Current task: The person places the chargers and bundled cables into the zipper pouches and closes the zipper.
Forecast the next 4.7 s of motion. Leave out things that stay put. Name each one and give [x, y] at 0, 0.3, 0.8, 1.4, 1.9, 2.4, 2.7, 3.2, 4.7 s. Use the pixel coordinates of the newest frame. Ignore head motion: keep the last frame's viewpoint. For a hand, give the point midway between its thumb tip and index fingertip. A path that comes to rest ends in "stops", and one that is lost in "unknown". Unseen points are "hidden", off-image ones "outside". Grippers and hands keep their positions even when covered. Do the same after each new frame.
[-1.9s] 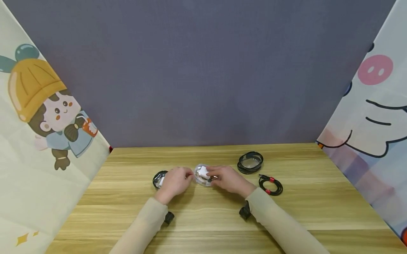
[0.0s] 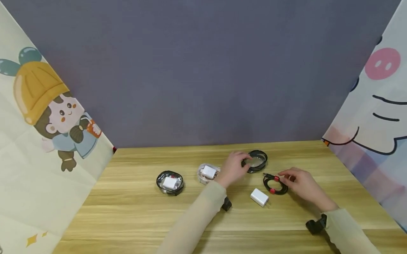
coiled black cable with red ties: [275, 184] [275, 184] [275, 184] [276, 184] [276, 183] [276, 180] [274, 175] [264, 168] [260, 170]
left hand: [254, 163] [256, 165] [258, 167] [262, 166] [262, 164] [262, 161] [262, 162] [262, 163] [261, 166]
right hand: [283, 179] [283, 181] [282, 183] [279, 181] [282, 181] [283, 177] [283, 174] [276, 168] [267, 172]

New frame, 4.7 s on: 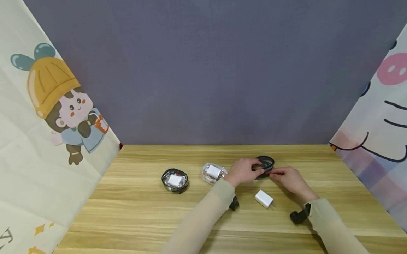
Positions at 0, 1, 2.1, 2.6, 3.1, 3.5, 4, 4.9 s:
white wall charger: [265, 199] [264, 199] [267, 200] [268, 197] [272, 184] [271, 175] [265, 170] [263, 169]
right hand: [272, 174] [268, 195] [270, 202] [272, 199] [276, 185] [276, 175] [270, 169] [270, 168]

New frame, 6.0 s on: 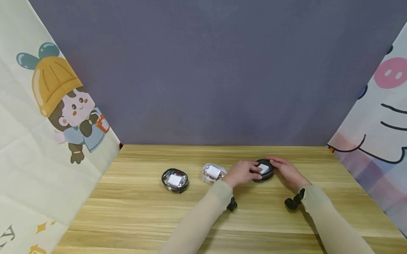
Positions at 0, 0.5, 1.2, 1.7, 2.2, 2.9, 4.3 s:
right hand: [271, 160] [271, 162] [271, 164] [271, 164] [270, 165] [272, 164] [279, 171]

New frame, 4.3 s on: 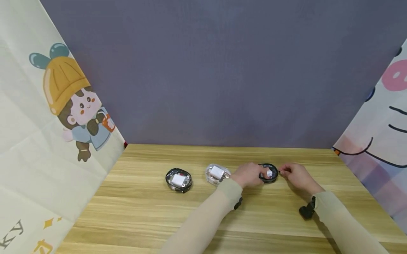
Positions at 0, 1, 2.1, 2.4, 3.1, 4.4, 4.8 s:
left hand: [269, 183] [269, 182] [273, 183] [272, 184] [272, 184] [279, 177] [277, 177]

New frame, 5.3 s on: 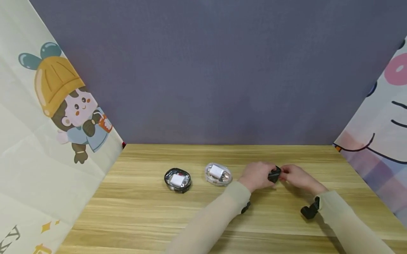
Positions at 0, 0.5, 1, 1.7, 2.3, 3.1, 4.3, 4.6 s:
left hand: [280, 180] [274, 172] [275, 170] [272, 174] [276, 181] [273, 182] [273, 186] [272, 185]

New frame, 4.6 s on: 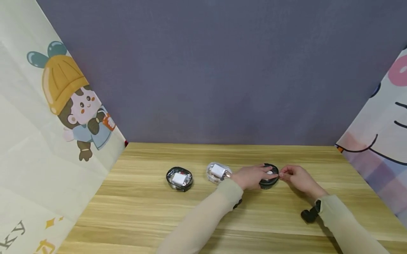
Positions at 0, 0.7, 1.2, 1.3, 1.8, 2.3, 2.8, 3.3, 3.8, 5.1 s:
right hand: [283, 175] [283, 181] [281, 185] [280, 186] [280, 186] [285, 182] [286, 183] [286, 186] [284, 193] [287, 180]

